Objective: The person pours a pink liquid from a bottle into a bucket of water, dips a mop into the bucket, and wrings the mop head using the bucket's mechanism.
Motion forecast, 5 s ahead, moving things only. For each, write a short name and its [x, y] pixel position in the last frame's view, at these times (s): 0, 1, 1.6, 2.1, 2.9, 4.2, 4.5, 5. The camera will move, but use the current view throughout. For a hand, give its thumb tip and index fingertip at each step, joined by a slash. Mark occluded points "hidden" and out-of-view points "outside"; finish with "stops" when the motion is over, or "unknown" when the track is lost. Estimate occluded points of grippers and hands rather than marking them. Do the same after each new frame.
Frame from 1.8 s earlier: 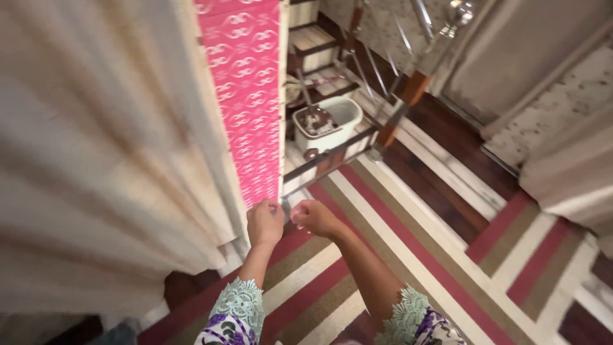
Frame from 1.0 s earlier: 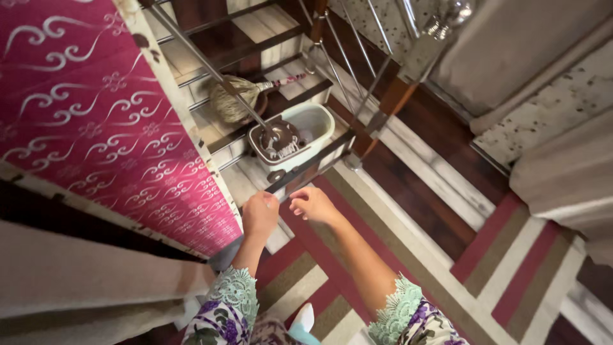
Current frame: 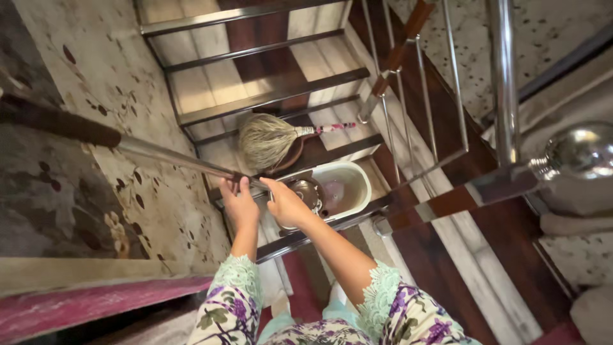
white spin mop bucket: [323, 195] [323, 195] [324, 196] [330, 201] [322, 194] [344, 249] [353, 279] [360, 301]
spin mop with steel and brown handle: [241, 178] [336, 142] [356, 144] [358, 145] [362, 146] [434, 213] [437, 256] [433, 296]
left hand: [244, 179]/[227, 175] [292, 185]/[292, 188] [276, 220]/[277, 219] [282, 223]/[274, 220] [313, 188]/[312, 190] [351, 245]/[353, 241] [360, 277]/[362, 272] [372, 311]/[373, 304]
right hand: [270, 204]/[263, 178] [324, 151]/[325, 149] [325, 156]/[321, 160] [320, 161]/[318, 165] [329, 155]/[327, 160] [404, 227]/[398, 228] [414, 269]/[408, 268] [412, 300]/[407, 300]

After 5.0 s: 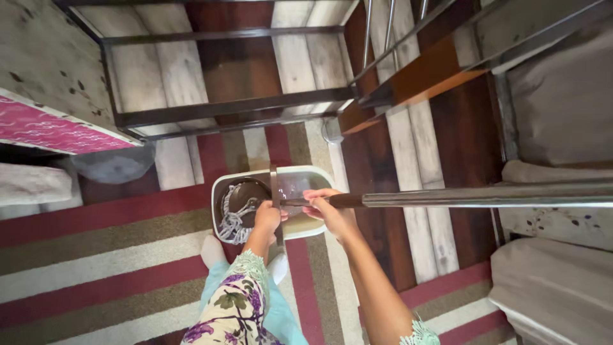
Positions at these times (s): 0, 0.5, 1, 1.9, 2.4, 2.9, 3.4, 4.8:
white spin mop bucket: [274, 202] [275, 200] [277, 201] [289, 215] stops
spin mop with steel and brown handle: [345, 200] [347, 214] [330, 213] [359, 212] [524, 303] outside [465, 54] [405, 186]
left hand: [278, 212]/[282, 206] [279, 220]/[280, 216] [259, 224]/[264, 205] [219, 264]/[216, 254] [243, 304]/[241, 288] [288, 287]/[276, 266] [422, 200]/[397, 187] outside/[454, 92]
right hand: [314, 199]/[309, 198] [318, 209]/[314, 207] [302, 207]/[299, 204] [321, 217]/[319, 218] [433, 296]/[411, 288] outside outside [356, 195]/[388, 164]

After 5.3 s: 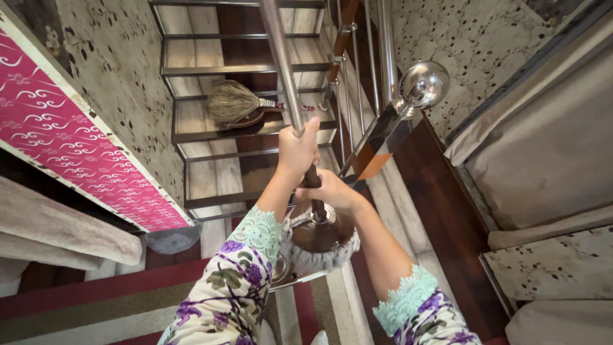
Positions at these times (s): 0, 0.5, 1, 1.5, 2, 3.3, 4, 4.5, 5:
spin mop with steel and brown handle: [310, 175] [304, 165] [317, 184] [312, 189] [319, 188] [326, 191] [345, 189] [359, 207] [345, 200]
left hand: [315, 118]/[309, 141] [293, 105]/[301, 128] [332, 128]/[326, 149] [337, 146]/[326, 162] [332, 135]/[325, 158] [354, 156]/[346, 165] [358, 187]/[353, 188] [330, 219]/[327, 209] [345, 207]/[342, 193]
right hand: [298, 194]/[301, 184] [296, 177]/[311, 168] [310, 189]/[312, 174] [331, 197]/[325, 181] [301, 196]/[303, 189] [318, 209]/[314, 196] [346, 146]/[345, 148] [379, 138]/[387, 154] [373, 116]/[383, 133]

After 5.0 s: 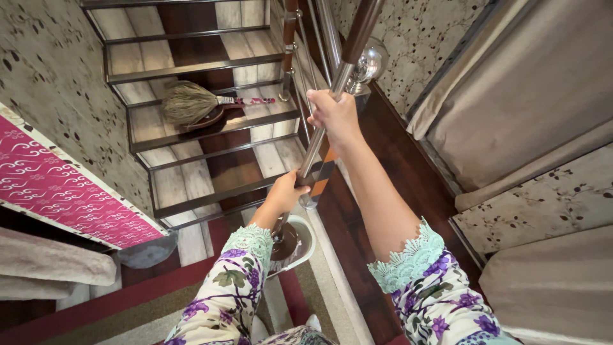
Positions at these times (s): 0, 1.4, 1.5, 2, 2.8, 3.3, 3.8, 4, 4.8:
spin mop with steel and brown handle: [304, 178] [211, 172] [203, 178] [182, 195] [180, 180] [184, 174] [207, 169] [222, 170] [301, 187]
left hand: [308, 188]/[304, 175] [198, 159]/[207, 161] [185, 166]/[193, 167] [160, 187]/[167, 190] [155, 170]/[162, 172] [161, 164]/[171, 166] [190, 157]/[191, 161] [213, 154]/[213, 159] [302, 200]/[295, 183]
right hand: [312, 92]/[323, 106] [284, 188]/[289, 154] [277, 195]/[275, 160] [275, 190]/[274, 154] [312, 183]/[326, 166] [291, 185]/[291, 189] [277, 191]/[269, 163] [277, 165]/[272, 147] [299, 150]/[303, 155]

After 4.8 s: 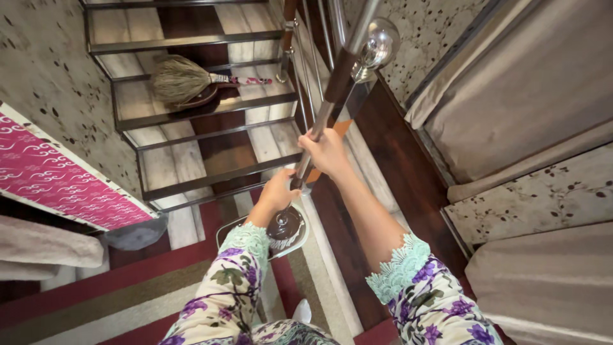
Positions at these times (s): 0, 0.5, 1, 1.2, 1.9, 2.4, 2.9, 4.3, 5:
spin mop with steel and brown handle: [299, 178] [311, 172] [312, 176] [312, 171] [314, 163] [314, 162] [313, 166] [308, 168] [318, 160]
left hand: [299, 191]/[293, 172] [272, 180]/[273, 178] [306, 176]/[302, 152] [329, 183]/[321, 145] [334, 148]/[324, 157] [334, 144]/[322, 158] [331, 155]/[317, 167] [321, 162]/[322, 169] [328, 160]/[325, 154]
right hand: [300, 139]/[303, 145] [300, 171]/[302, 175] [299, 183]/[301, 189] [294, 189]/[296, 175] [288, 188]/[293, 175] [294, 180]/[296, 169] [290, 192]/[294, 184] [325, 150]/[310, 135] [310, 136]/[315, 150]

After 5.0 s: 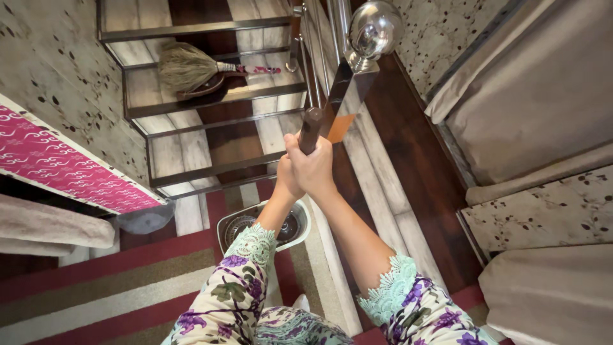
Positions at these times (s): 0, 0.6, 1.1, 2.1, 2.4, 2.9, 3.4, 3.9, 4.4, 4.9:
spin mop with steel and brown handle: [302, 161] [306, 159] [309, 166] [300, 174] [296, 184] [291, 192] [286, 180] [241, 182] [237, 194] [241, 199]
left hand: [317, 161]/[315, 154] [308, 154]/[311, 143] [311, 162]/[314, 153] [307, 175]/[308, 170] [298, 201]/[294, 186] [307, 186]/[312, 178] [320, 151]/[311, 154] [311, 139]/[307, 138] [305, 167]/[310, 158] [310, 177]/[307, 173]
right hand: [288, 137]/[293, 152] [291, 143]/[293, 152] [295, 153]/[297, 163] [287, 166]/[290, 175] [280, 175]/[284, 184] [281, 195]/[278, 189] [285, 166]/[287, 147] [290, 144]/[313, 104] [269, 129]/[269, 124] [275, 138]/[275, 132]

